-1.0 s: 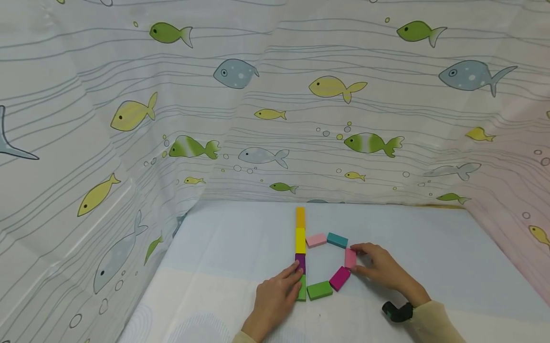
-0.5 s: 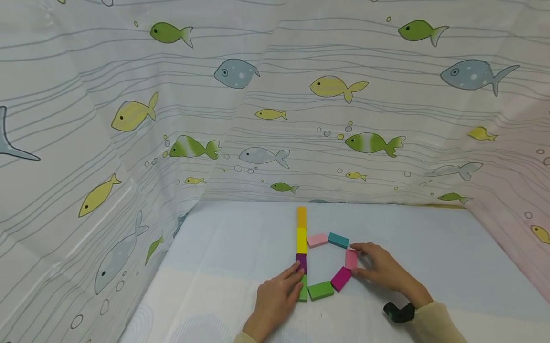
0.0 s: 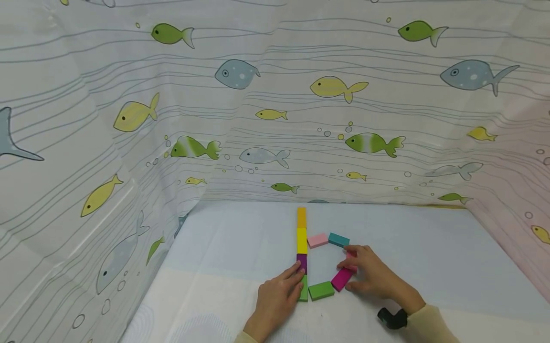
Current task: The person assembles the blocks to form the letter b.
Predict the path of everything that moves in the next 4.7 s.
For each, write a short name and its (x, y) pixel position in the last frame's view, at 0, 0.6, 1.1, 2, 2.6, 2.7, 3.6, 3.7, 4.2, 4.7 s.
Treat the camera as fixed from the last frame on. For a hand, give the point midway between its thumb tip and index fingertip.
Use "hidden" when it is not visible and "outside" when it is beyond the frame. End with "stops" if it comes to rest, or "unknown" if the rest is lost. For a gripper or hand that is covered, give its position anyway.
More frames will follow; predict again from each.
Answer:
right hand: (337, 279) (339, 279) (350, 255) (344, 238) (343, 242) (343, 242) (366, 228) stops

